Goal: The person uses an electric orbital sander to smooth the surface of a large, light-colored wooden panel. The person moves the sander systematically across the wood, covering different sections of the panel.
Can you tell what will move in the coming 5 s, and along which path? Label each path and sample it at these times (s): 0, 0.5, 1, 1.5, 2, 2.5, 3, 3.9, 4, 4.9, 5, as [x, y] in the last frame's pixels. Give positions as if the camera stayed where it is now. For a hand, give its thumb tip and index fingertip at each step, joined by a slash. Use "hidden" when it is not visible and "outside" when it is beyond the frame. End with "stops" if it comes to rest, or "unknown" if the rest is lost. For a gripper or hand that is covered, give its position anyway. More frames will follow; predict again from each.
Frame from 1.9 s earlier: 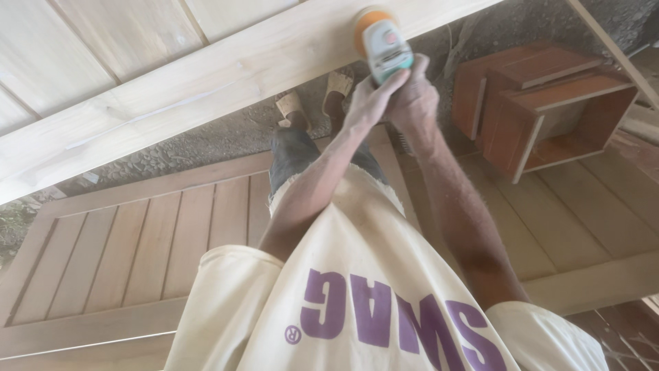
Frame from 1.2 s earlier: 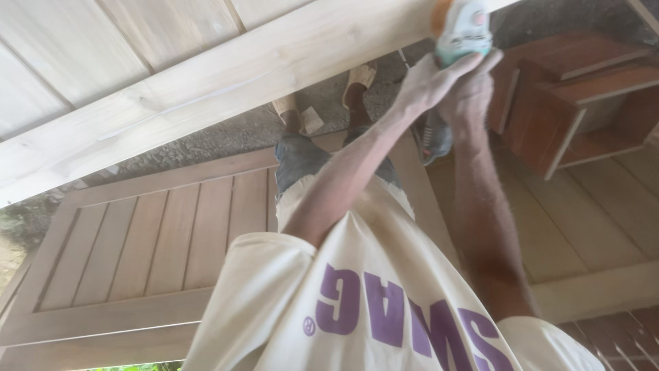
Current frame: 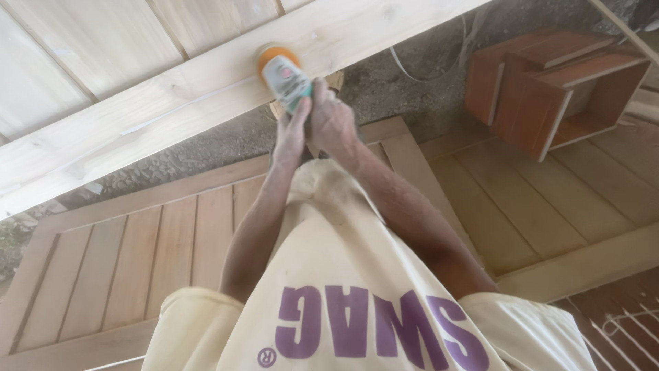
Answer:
teal and grey electric sander with orange disc: [292, 91] [404, 54] [429, 43] [313, 85] [211, 116] [228, 106] [311, 77] [409, 45] [418, 40] [393, 63] [371, 73]
left hand: [305, 101]/[307, 95] [419, 64]/[405, 55] [440, 56]/[425, 51] [320, 101]/[318, 90] [217, 129]/[233, 119] [235, 120]/[249, 109] [320, 87]/[326, 81] [422, 57]/[406, 46] [431, 54]/[415, 44] [403, 78]/[394, 71] [380, 88]/[372, 81]
right hand: [309, 106]/[321, 89] [400, 73]/[426, 52] [406, 63]/[446, 48] [309, 104]/[333, 83] [234, 136]/[235, 106] [251, 122]/[255, 97] [317, 96]/[333, 70] [400, 65]/[429, 45] [407, 64]/[438, 43] [377, 84]/[411, 67] [356, 96]/[390, 73]

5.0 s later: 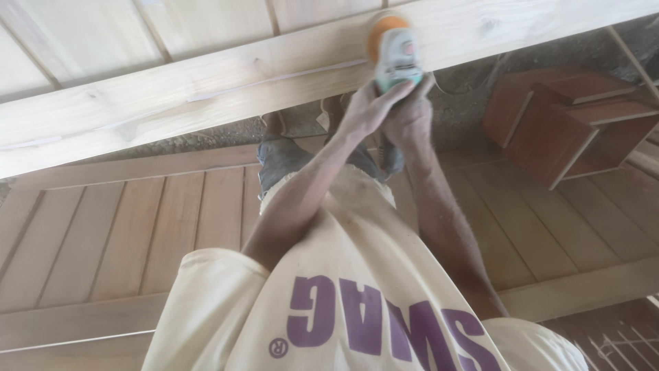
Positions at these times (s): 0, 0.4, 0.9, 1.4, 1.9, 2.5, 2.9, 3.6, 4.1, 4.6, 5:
teal and grey electric sander with orange disc: [398, 70] [290, 91] [256, 111] [363, 85] [472, 63] [520, 65] [436, 80] [225, 107] [278, 99] [369, 92] [436, 78]
left hand: [408, 85]/[397, 78] [297, 103]/[301, 103] [262, 119]/[277, 105] [375, 97]/[370, 90] [470, 83]/[446, 86] [285, 63]/[261, 29] [285, 94]/[255, 68] [229, 126]/[247, 117] [283, 117]/[293, 113] [374, 107]/[376, 101] [443, 94]/[424, 100]
right hand: [380, 91]/[418, 73] [299, 122]/[319, 87] [266, 127]/[274, 104] [361, 107]/[387, 85] [450, 82]/[489, 69] [503, 82]/[549, 57] [415, 99]/[453, 76] [242, 121]/[249, 99] [292, 117]/[304, 95] [353, 114]/[387, 92] [415, 95]/[454, 82]

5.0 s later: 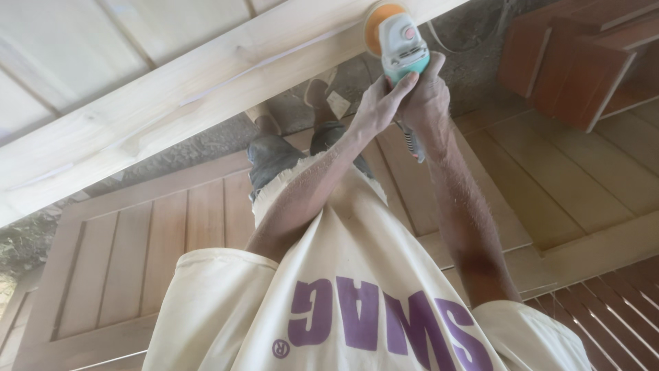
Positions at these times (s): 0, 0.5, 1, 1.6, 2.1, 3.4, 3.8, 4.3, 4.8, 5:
teal and grey electric sander with orange disc: [406, 60] [516, 26] [467, 18] [516, 8] [371, 35] [228, 90] [317, 60] [386, 44] [471, 25] [522, 7]
left hand: [412, 76]/[400, 84] [336, 72]/[318, 36] [320, 65]/[285, 33] [249, 85]/[203, 59] [320, 89]/[303, 60] [225, 110]/[241, 105] [317, 81]/[325, 77] [385, 64]/[380, 75] [286, 106]/[261, 69] [245, 113]/[200, 85]
right hand: [387, 82]/[425, 60] [503, 24]/[539, 4] [449, 41]/[493, 10] [497, 11]/outside [357, 60]/[390, 24] [240, 116]/[249, 84] [309, 91]/[339, 59] [367, 71]/[405, 46] [453, 46]/[498, 16] [504, 32]/outside

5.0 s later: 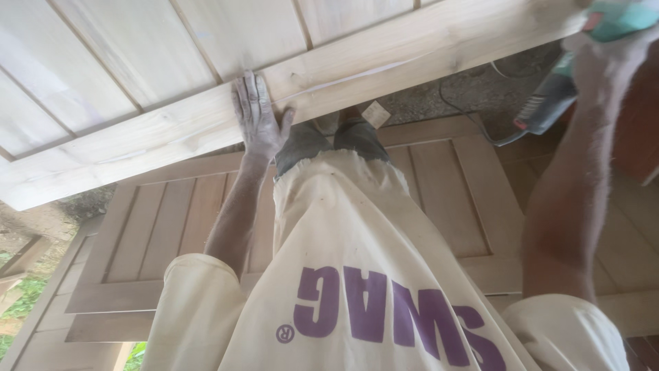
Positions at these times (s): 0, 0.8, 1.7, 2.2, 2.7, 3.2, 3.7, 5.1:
teal and grey electric sander with orange disc: [602, 31] [456, 76] [243, 120] [251, 130] [390, 82] [399, 80] [229, 133] [68, 171]
left hand: [293, 108]/[256, 77] [335, 102]/[307, 65] [240, 140]/[261, 129] [260, 144]/[278, 132] [400, 99]/[400, 92] [398, 94]/[398, 97] [226, 145]/[248, 131] [59, 185]/[89, 159]
right hand: [577, 55]/[626, 19] [432, 95]/[476, 70] [258, 143]/[265, 109] [265, 148]/[278, 117] [374, 100]/[407, 82] [376, 99]/[413, 80] [230, 158]/[241, 124] [91, 183]/[71, 153]

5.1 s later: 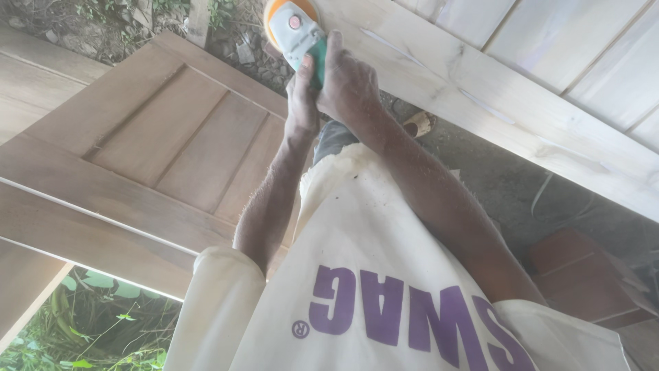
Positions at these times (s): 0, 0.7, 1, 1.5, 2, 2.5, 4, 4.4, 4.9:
teal and grey electric sander with orange disc: [307, 47] [357, 86] [432, 128] [554, 183] [647, 221] [583, 178] [311, 35] outside [343, 21]
left hand: [305, 59]/[323, 51] [361, 96]/[373, 86] [437, 139]/[436, 127] [561, 197]/[543, 187] [570, 191]/[582, 172] [450, 92]/[450, 53] [318, 53]/[331, 52] [333, 13]/[348, 14] [350, 44]/[357, 40]
right hand: [310, 78]/[336, 37] [361, 114]/[382, 87] [426, 145]/[455, 128] [540, 195]/[574, 190] [618, 225]/outside [558, 183]/[595, 181] [320, 70]/[333, 35] [327, 20]/outside [345, 53]/[366, 19]

